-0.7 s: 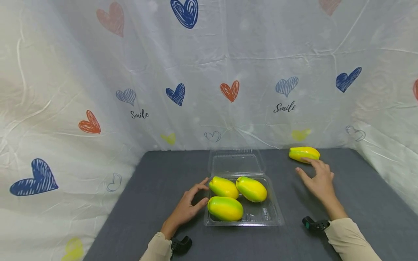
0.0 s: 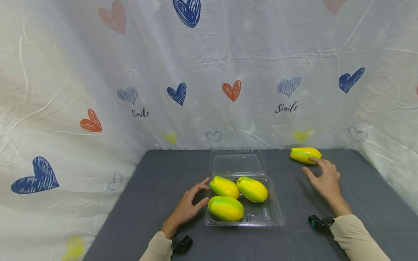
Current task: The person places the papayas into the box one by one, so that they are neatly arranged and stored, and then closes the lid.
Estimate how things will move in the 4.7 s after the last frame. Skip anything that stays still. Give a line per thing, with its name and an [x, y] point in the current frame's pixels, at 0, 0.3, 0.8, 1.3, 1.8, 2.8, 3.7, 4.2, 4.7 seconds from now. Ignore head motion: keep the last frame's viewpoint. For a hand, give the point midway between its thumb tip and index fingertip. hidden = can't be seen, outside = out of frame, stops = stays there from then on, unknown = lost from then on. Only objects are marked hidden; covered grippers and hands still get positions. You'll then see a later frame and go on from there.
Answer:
right hand: [306, 164] [307, 161] [310, 158] [309, 156] [305, 153] [305, 156] stops

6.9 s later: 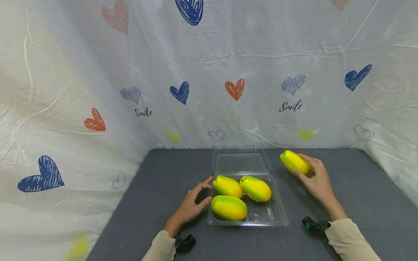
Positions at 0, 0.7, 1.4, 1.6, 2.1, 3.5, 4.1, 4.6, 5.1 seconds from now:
yellow-green papaya: [296, 163] [290, 166] [283, 169] [281, 169] [275, 174] [259, 199] [259, 204] [260, 208] [260, 207]
right hand: [295, 163] [290, 165] [284, 168] [282, 169] [276, 174] [259, 198] [258, 202] [259, 207] [260, 207]

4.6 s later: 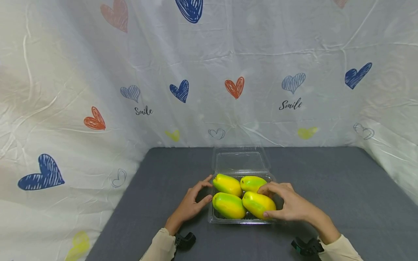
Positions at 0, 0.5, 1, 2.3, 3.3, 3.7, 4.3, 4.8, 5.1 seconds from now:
right hand: [259, 205] [259, 205] [263, 192] [270, 165] [263, 161] [262, 161] [263, 157] stops

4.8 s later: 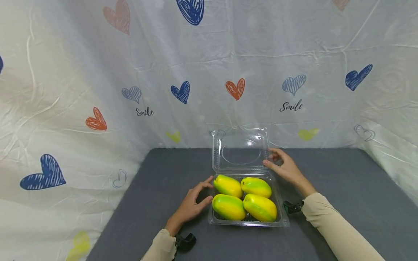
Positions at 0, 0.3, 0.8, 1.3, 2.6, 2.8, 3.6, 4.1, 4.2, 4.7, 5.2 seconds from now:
right hand: [265, 156] [267, 156] [269, 158] [272, 163] [277, 181] [277, 186] [278, 189] [279, 189] [279, 189] [280, 196] [279, 196]

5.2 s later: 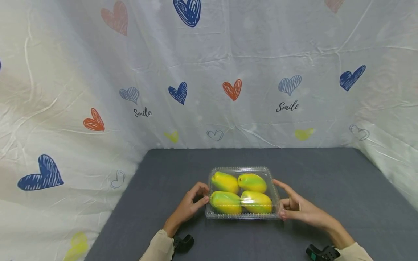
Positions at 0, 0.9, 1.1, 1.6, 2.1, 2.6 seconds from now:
left hand: [208, 196] [209, 200] [210, 198] [209, 192] [210, 206] [210, 208]
right hand: [276, 195] [277, 195] [276, 197] [277, 208] stops

